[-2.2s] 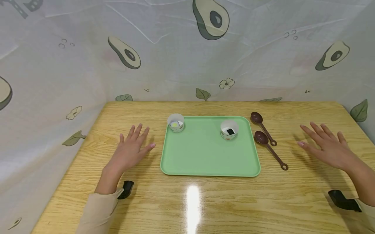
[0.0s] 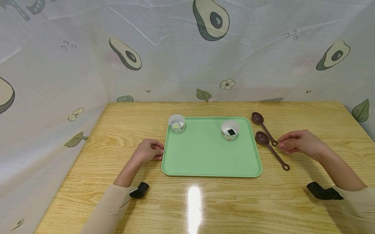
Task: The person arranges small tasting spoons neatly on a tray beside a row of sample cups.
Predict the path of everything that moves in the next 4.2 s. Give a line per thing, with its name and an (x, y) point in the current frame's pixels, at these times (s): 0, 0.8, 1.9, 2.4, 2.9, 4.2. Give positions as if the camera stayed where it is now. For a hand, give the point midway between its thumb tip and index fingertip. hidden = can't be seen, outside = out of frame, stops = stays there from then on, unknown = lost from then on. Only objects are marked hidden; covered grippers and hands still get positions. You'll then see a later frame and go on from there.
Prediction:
brown plastic spoon: (270, 148) (270, 148) (269, 149) (269, 143) (262, 141) (248, 142)
right hand: (275, 142) (268, 148) (267, 148) (266, 142) (259, 140) (244, 141)

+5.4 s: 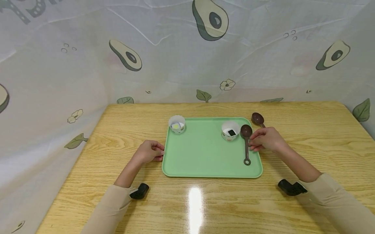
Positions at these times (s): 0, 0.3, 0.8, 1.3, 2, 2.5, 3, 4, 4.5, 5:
right hand: (246, 141) (250, 139) (261, 130) (267, 123) (265, 124) (261, 126) (260, 128) (262, 128) (265, 124) (261, 120)

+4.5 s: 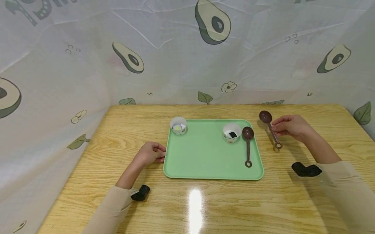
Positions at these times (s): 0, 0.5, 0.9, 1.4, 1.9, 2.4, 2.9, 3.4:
brown plastic spoon: (270, 128) (266, 125) (259, 123) (250, 125) (241, 128) (232, 130) (225, 130) (218, 131)
right hand: (266, 126) (262, 122) (256, 121) (247, 124) (238, 126) (229, 128) (222, 129) (216, 130)

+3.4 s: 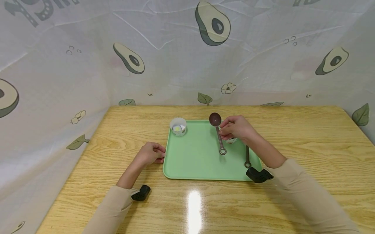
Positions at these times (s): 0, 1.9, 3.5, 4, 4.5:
brown plastic spoon: (218, 132) (199, 143) stops
right hand: (216, 130) (196, 141) (200, 142) (209, 135) (224, 131)

